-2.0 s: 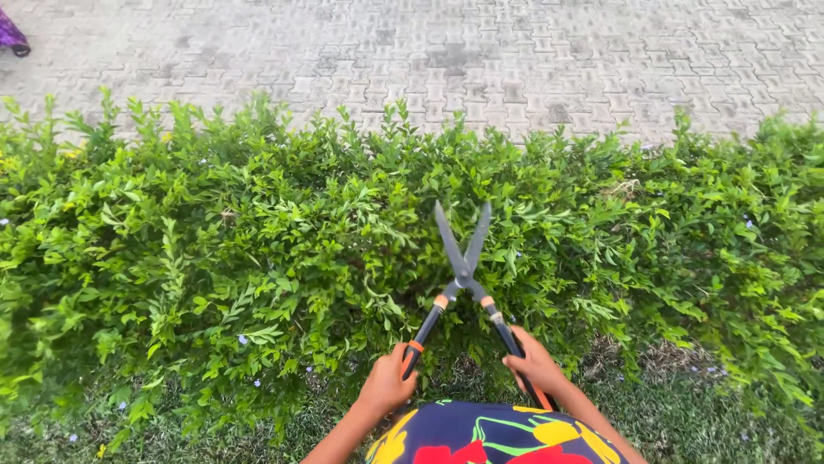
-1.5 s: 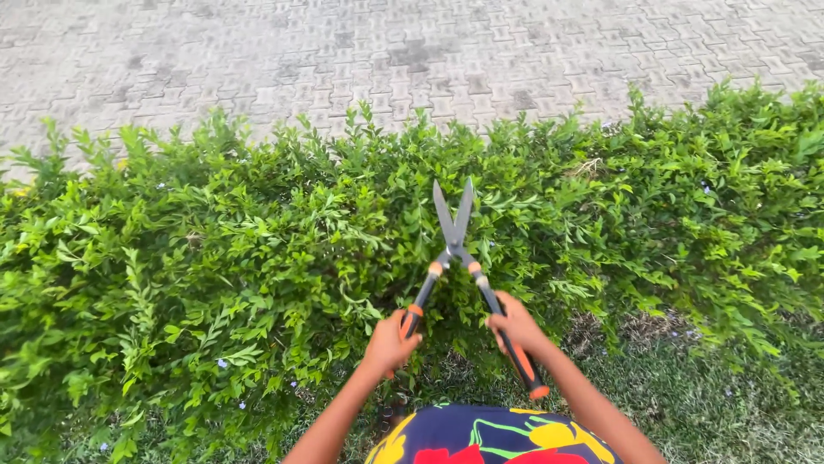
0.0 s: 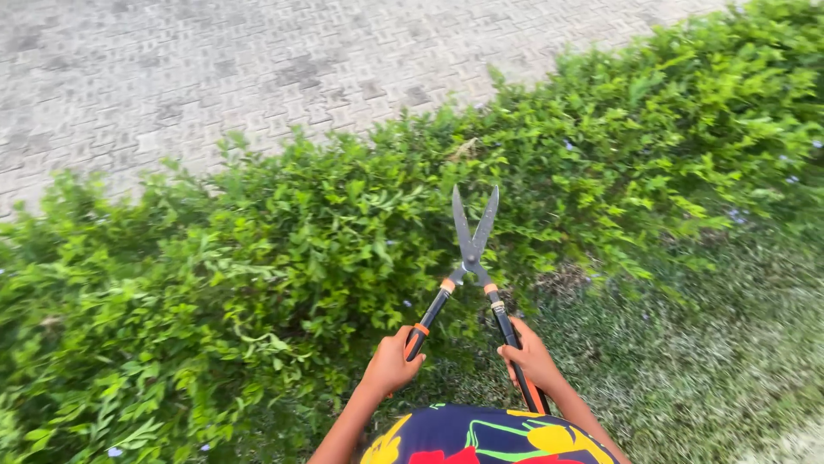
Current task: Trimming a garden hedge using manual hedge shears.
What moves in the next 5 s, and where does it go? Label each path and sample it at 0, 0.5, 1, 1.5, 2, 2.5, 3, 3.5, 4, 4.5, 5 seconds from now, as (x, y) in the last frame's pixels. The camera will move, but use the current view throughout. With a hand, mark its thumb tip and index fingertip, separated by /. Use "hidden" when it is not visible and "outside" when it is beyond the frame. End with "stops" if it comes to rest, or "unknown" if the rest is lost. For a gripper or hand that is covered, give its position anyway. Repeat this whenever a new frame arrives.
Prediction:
black and orange hedge shears: (470, 264) (528, 273) (559, 247) (548, 176) (542, 155) (540, 148) (550, 164) (600, 158) (610, 150) (633, 138) (659, 155)
left hand: (423, 357)/(415, 333) (470, 362)/(468, 334) (503, 313)/(499, 295) (503, 244)/(501, 236) (504, 217)/(495, 212) (520, 209)/(515, 203) (506, 219)/(503, 214) (553, 205)/(547, 199) (572, 198)/(569, 189) (609, 193)/(603, 183) (622, 190)/(617, 185)
right hand: (500, 350)/(501, 317) (552, 366)/(552, 336) (581, 327)/(581, 301) (577, 239)/(574, 220) (571, 210)/(567, 194) (547, 197)/(550, 186) (587, 219)/(580, 204) (619, 216)/(620, 203) (635, 205)/(631, 192) (668, 192)/(660, 178) (691, 225)/(684, 206)

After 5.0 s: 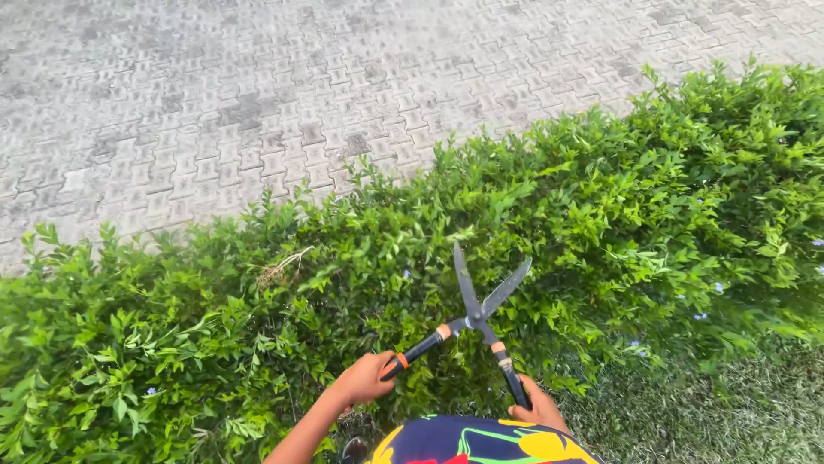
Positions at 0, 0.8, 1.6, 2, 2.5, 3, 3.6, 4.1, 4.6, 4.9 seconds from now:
black and orange hedge shears: (475, 320) (491, 304) (560, 304) (572, 275) (587, 254) (602, 239) (613, 260) (628, 225) (634, 219) (637, 220)
left hand: (389, 385)/(389, 372) (423, 380)/(425, 363) (481, 369)/(479, 356) (503, 340)/(500, 326) (505, 289)/(506, 281) (558, 304)/(560, 290) (541, 309)/(537, 299) (572, 285)/(566, 276) (597, 290)/(594, 281) (630, 298)/(620, 292)
right hand: (512, 412)/(515, 378) (525, 390)/(522, 361) (570, 398)/(576, 369) (581, 359)/(588, 335) (603, 329)/(605, 307) (601, 310)/(607, 291) (632, 344)/(636, 324) (661, 298)/(656, 276) (670, 285)/(662, 267) (656, 286)/(653, 275)

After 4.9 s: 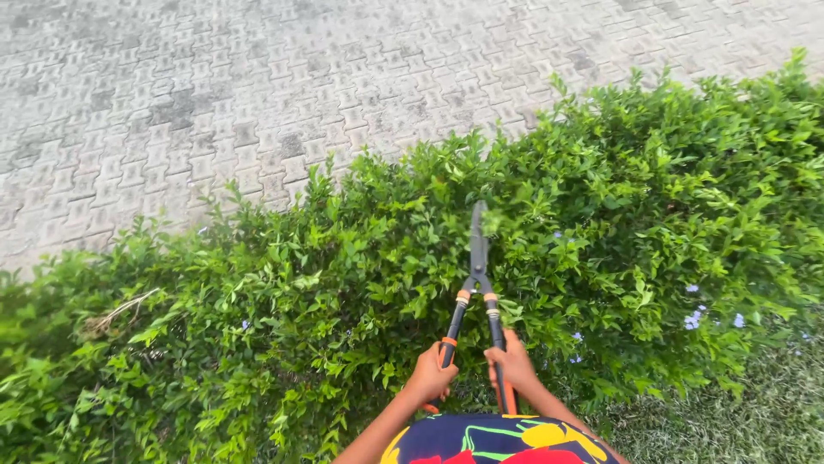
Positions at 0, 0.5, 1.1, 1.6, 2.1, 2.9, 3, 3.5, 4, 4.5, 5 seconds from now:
black and orange hedge shears: (478, 275) (468, 275) (469, 281) (470, 272) (433, 291) (404, 270) (400, 278) (403, 340) (416, 316) (408, 316) (411, 324)
left hand: (454, 368)/(448, 359) (443, 370)/(438, 360) (401, 351)/(400, 341) (429, 370)/(427, 353) (357, 385)/(353, 368) (390, 376)/(383, 365) (372, 387)/(368, 366) (326, 457)/(324, 439) (382, 419)/(377, 398) (378, 410)/(372, 393) (361, 412)/(358, 395)
right hand: (487, 353)/(493, 336) (481, 348)/(483, 330) (509, 356)/(505, 335) (488, 356)/(491, 332) (493, 366)/(484, 335) (430, 348)/(432, 322) (448, 353)/(444, 323) (470, 401)/(466, 371) (440, 380)/(445, 358) (407, 384)/(419, 362) (410, 404)/(422, 377)

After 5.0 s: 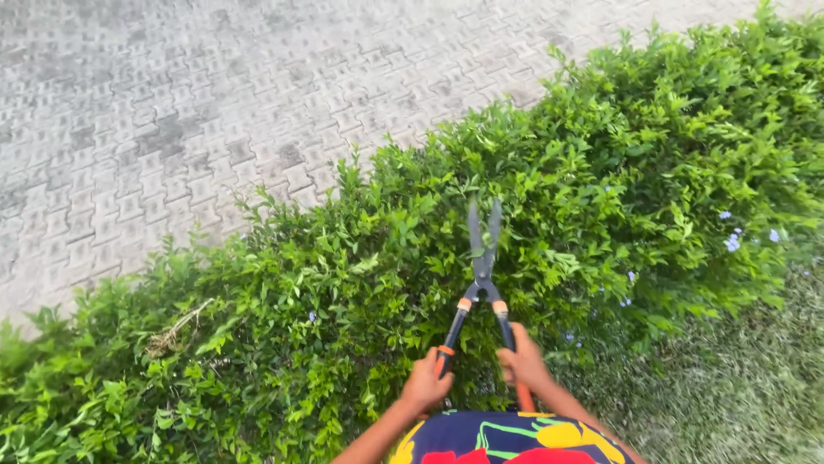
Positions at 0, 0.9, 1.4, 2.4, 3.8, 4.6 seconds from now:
black and orange hedge shears: (483, 281) (526, 381) (542, 340) (532, 310) (536, 384) (548, 410)
left hand: (451, 371)/(443, 357) outside/(457, 451) (520, 435)/(510, 419) (512, 399)/(502, 388) outside/(477, 460) outside
right hand: (500, 354)/(503, 329) (568, 458)/(566, 427) (548, 409)/(553, 392) (546, 382)/(545, 358) (601, 463)/(591, 428) outside/(603, 453)

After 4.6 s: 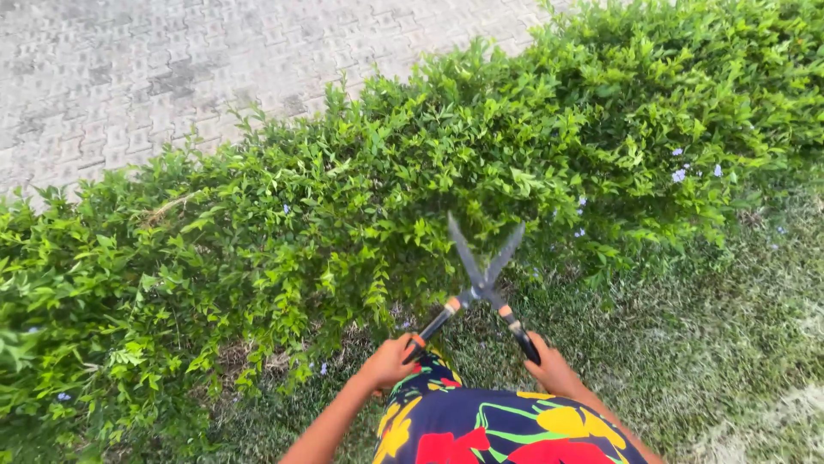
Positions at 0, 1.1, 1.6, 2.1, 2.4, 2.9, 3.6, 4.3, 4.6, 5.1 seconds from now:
black and orange hedge shears: (482, 291) (451, 317) (449, 315) (475, 315) (503, 303) (541, 289) (597, 265) (687, 183) (690, 175) (705, 159)
left hand: (412, 364)/(414, 343) (368, 367)/(373, 356) (399, 390)/(398, 374) (421, 397)/(422, 381) (447, 386)/(451, 366) (493, 377)/(493, 355) (514, 321)/(515, 308) (609, 243)/(601, 229) (621, 234)/(610, 221) (645, 215)/(633, 203)
right hand: (528, 362)/(529, 336) (465, 395)/(468, 373) (432, 386)/(444, 368) (458, 392)/(472, 372) (485, 381)/(497, 362) (531, 370)/(540, 346) (614, 356)/(616, 329) (699, 267)/(702, 243) (709, 255)/(709, 232) (734, 226)/(726, 207)

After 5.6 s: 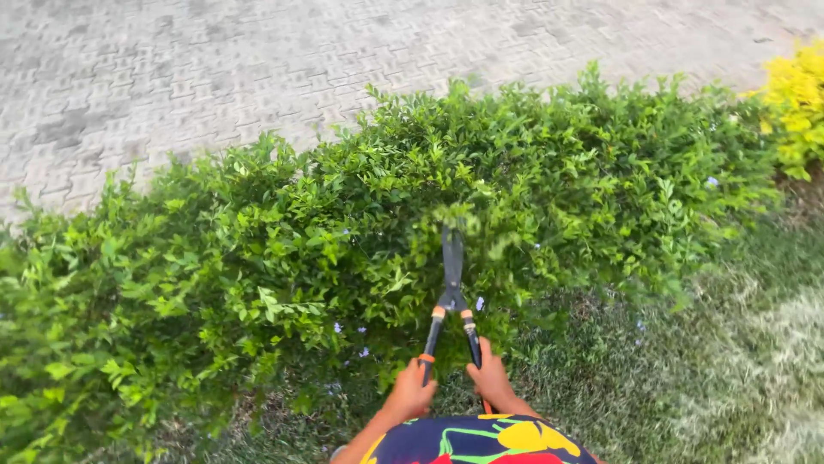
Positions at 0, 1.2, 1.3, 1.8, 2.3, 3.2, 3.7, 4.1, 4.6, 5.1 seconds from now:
black and orange hedge shears: (452, 294) (489, 257) (489, 254) (488, 251) (491, 241) (501, 230) (515, 233) (520, 241) (529, 237) (504, 234)
left hand: (433, 380)/(427, 370) (448, 338)/(443, 323) (456, 335)/(450, 321) (442, 327)/(436, 312) (458, 314)/(457, 300) (478, 306)/(472, 294) (492, 310)/(490, 294) (483, 316)/(478, 300) (518, 315)/(509, 304) (479, 318)/(468, 307)
right hand: (472, 362)/(480, 336) (504, 328)/(505, 306) (490, 321)/(496, 300) (504, 319)/(512, 298) (492, 299)/(496, 287) (514, 292)/(515, 275) (537, 294)/(534, 275) (562, 296)/(554, 276) (544, 295)/(543, 278) (559, 276)/(544, 258)

